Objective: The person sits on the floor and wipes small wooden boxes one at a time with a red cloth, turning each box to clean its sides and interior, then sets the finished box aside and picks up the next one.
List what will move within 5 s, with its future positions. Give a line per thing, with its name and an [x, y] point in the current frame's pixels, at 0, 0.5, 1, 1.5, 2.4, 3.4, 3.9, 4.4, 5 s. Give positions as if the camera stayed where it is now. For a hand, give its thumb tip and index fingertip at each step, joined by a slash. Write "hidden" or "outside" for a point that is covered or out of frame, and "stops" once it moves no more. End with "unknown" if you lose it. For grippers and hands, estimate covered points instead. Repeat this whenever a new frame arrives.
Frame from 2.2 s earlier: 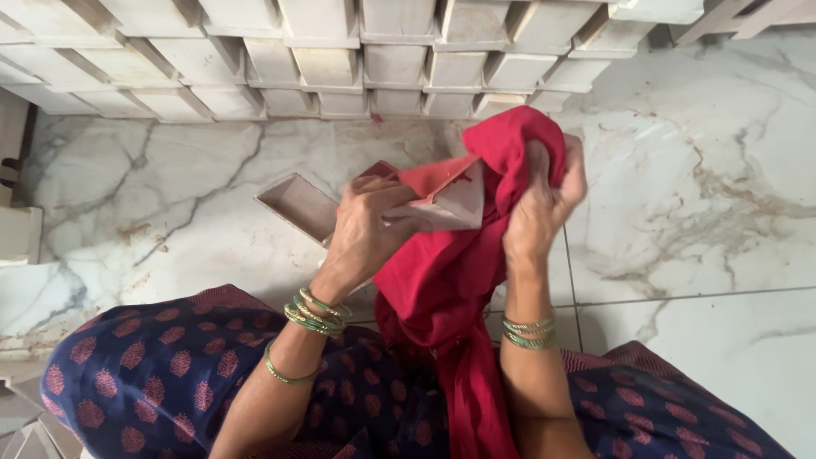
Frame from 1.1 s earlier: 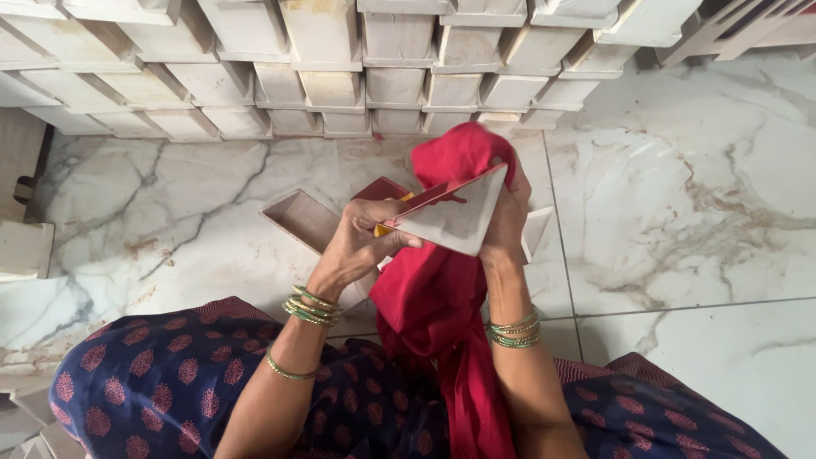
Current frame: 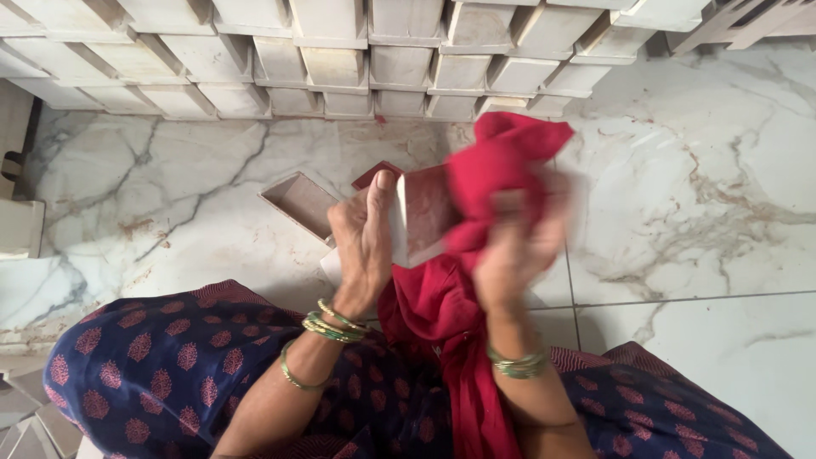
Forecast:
triangular wooden box with red interior: [431, 214] [413, 222] [439, 205] [414, 207] [447, 245] [412, 196] [357, 159] [426, 146] [400, 161]
red cloth: [465, 242] [477, 255] [459, 272] [460, 281] [448, 289] [463, 265] [443, 253] [413, 295] [424, 290]
left hand: [387, 178]/[402, 205] [383, 188]/[393, 213] [365, 178]/[380, 220] [341, 179]/[354, 223] [447, 257]/[425, 190] [391, 181]/[395, 168] [286, 148]/[317, 139] [311, 154]/[346, 135] [349, 170]/[379, 161]
right hand: [507, 187]/[517, 172] [431, 190]/[438, 182] [540, 137]/[542, 133] [485, 148]/[494, 140] [477, 181]/[482, 185] [540, 151]/[541, 136] [492, 156]/[478, 149] [423, 180]/[426, 152] [391, 214]/[380, 197]

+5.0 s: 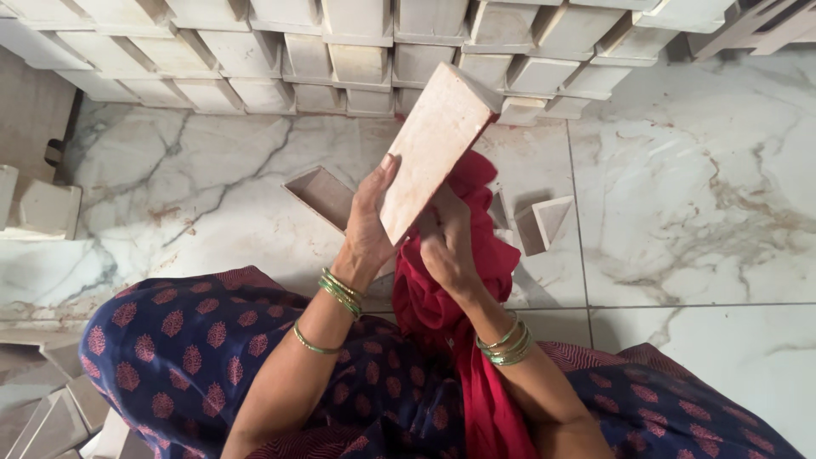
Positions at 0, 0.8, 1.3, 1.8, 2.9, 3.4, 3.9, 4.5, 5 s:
triangular wooden box with red interior: [433, 150] [435, 159] [435, 155] [435, 160] [434, 157] [385, 131] [444, 120] [386, 139] [375, 142]
red cloth: [453, 274] [443, 280] [449, 282] [443, 287] [443, 286] [442, 277] [449, 273] [431, 280] [425, 288]
left hand: [386, 158]/[413, 151] [421, 173]/[397, 153] [409, 166]/[389, 151] [400, 161]/[388, 150] [401, 160]/[387, 150] [358, 142]/[340, 134] [413, 252]/[350, 92] [388, 187]/[323, 91] [373, 173]/[325, 95]
right hand: [423, 201]/[413, 185] [451, 182]/[445, 162] [416, 202]/[415, 195] [404, 215]/[395, 196] [420, 198]/[415, 183] [465, 198]/[466, 194] [461, 170]/[465, 160] [435, 203]/[425, 188] [409, 246]/[398, 242]

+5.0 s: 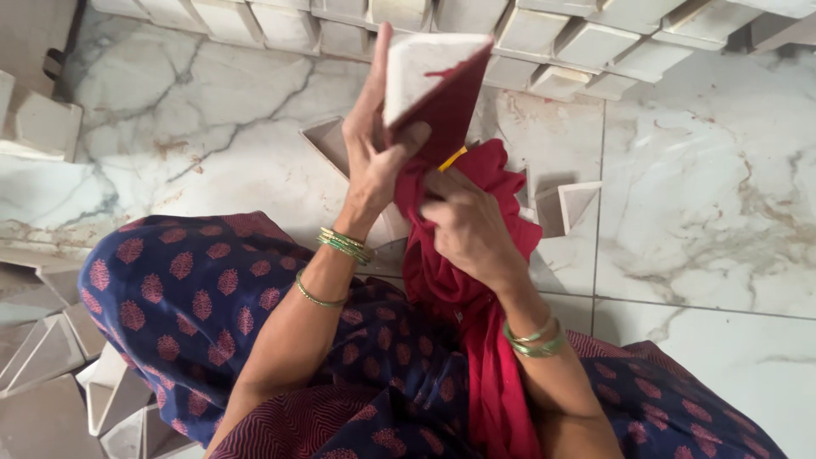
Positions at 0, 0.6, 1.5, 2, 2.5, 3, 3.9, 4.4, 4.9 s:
triangular wooden box with red interior: [433, 99] [443, 108] [443, 114] [428, 107] [386, 101] [412, 104] [444, 88] [470, 141] [472, 139]
red cloth: [456, 261] [459, 261] [456, 259] [448, 263] [450, 251] [453, 253] [492, 222] [460, 254] [458, 256]
left hand: [427, 134]/[386, 38] [431, 141]/[395, 35] [436, 135]/[406, 45] [419, 127]/[369, 30] [355, 76]/[332, 17] [346, 79]/[369, 35] [414, 100]/[407, 71] [447, 140]/[447, 114] [446, 141]/[449, 117]
right hand: [445, 216]/[435, 211] [433, 189]/[426, 166] [439, 185]/[420, 159] [456, 178]/[441, 146] [466, 173]/[457, 143] [435, 178]/[428, 149] [546, 157]/[556, 150] [470, 169]/[468, 154] [479, 161]/[484, 143]

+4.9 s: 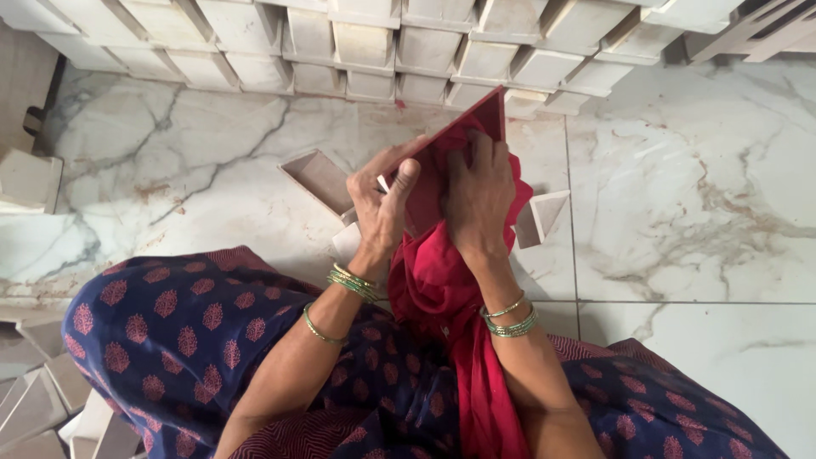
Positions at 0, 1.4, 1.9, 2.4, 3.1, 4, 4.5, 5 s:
triangular wooden box with red interior: [442, 156] [441, 163] [435, 165] [431, 154] [445, 152] [422, 166] [395, 126] [421, 148]
red cloth: [442, 268] [443, 266] [443, 267] [451, 261] [447, 270] [463, 258] [453, 262] [460, 246]
left hand: [418, 159]/[420, 138] [417, 160]/[416, 139] [411, 157]/[404, 146] [403, 152]/[398, 134] [392, 151]/[397, 144] [367, 130]/[376, 159] [311, 123]/[344, 119] [381, 135]/[399, 142]
right hand: [453, 177]/[455, 160] [456, 186]/[458, 144] [455, 175]/[465, 145] [498, 179]/[493, 142] [423, 214]/[401, 200] [523, 154]/[513, 117] [483, 174]/[479, 149] [504, 146]/[516, 125]

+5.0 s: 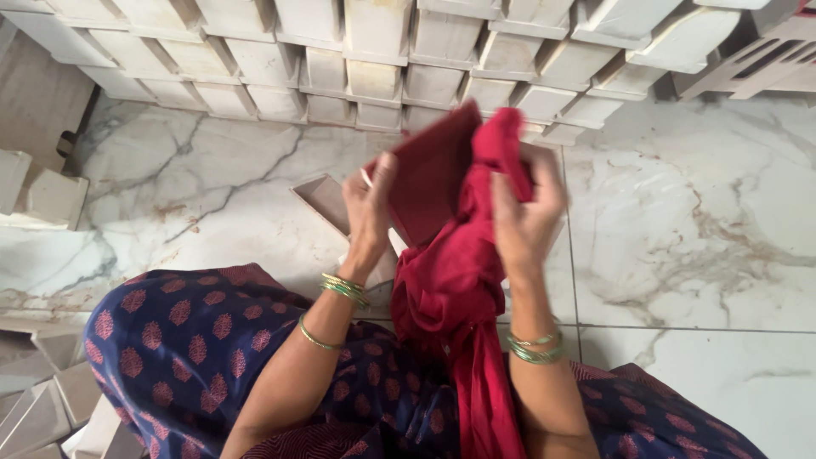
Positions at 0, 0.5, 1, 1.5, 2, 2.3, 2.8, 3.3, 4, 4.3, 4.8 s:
triangular wooden box with red interior: [423, 172] [444, 198] [445, 188] [446, 170] [446, 186] [437, 184] [414, 169] [438, 229] [440, 225] [464, 214] [465, 224]
red cloth: [459, 261] [452, 274] [447, 291] [445, 280] [447, 289] [449, 292] [447, 287] [457, 287] [457, 286] [479, 271] [489, 281]
left hand: [387, 160]/[403, 166] [420, 177]/[422, 194] [422, 186]/[418, 175] [395, 170]/[404, 171] [422, 185]/[419, 171] [417, 186]/[404, 166] [351, 144]/[388, 151] [427, 180]/[421, 204] [401, 187]/[420, 213] [393, 178]/[411, 207] [390, 168]/[397, 205]
right hand: [499, 170]/[510, 151] [480, 171]/[489, 153] [458, 195]/[462, 180] [438, 239]/[418, 232] [460, 198]/[461, 176] [452, 215]/[458, 199] [402, 230]/[430, 199] [462, 191]/[488, 193] [485, 161]/[493, 146] [569, 155]/[569, 147] [554, 157]/[537, 185]

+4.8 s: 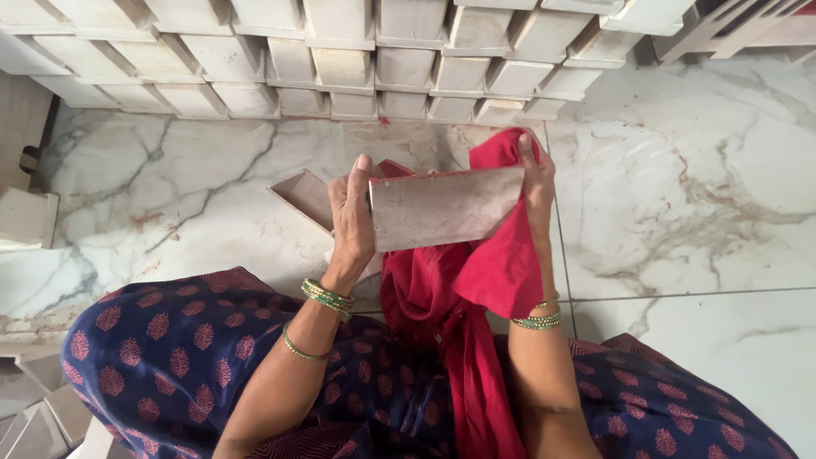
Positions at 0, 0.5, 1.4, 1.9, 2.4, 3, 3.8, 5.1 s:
triangular wooden box with red interior: [444, 209] [422, 229] [413, 222] [431, 219] [417, 239] [434, 179] [234, 209] [246, 220]
red cloth: [472, 265] [456, 280] [451, 267] [438, 273] [482, 257] [477, 243] [487, 233] [483, 235]
plain triangular wooden box: [303, 199] [303, 199] [303, 199] [303, 199] [303, 199] [303, 199] [303, 199] [303, 176]
left hand: [362, 157]/[374, 195] [441, 209]/[433, 214] [343, 174]/[362, 196] [362, 163]/[371, 170] [409, 190]/[409, 230] [363, 162]/[393, 176] [274, 167]/[250, 173] [340, 183]/[341, 176]
right hand: [528, 133]/[515, 162] [441, 178]/[451, 175] [495, 138]/[505, 130] [487, 147]/[482, 151] [425, 181]/[440, 161] [594, 148]/[606, 137] [603, 131]/[605, 124] [574, 122]/[573, 121]

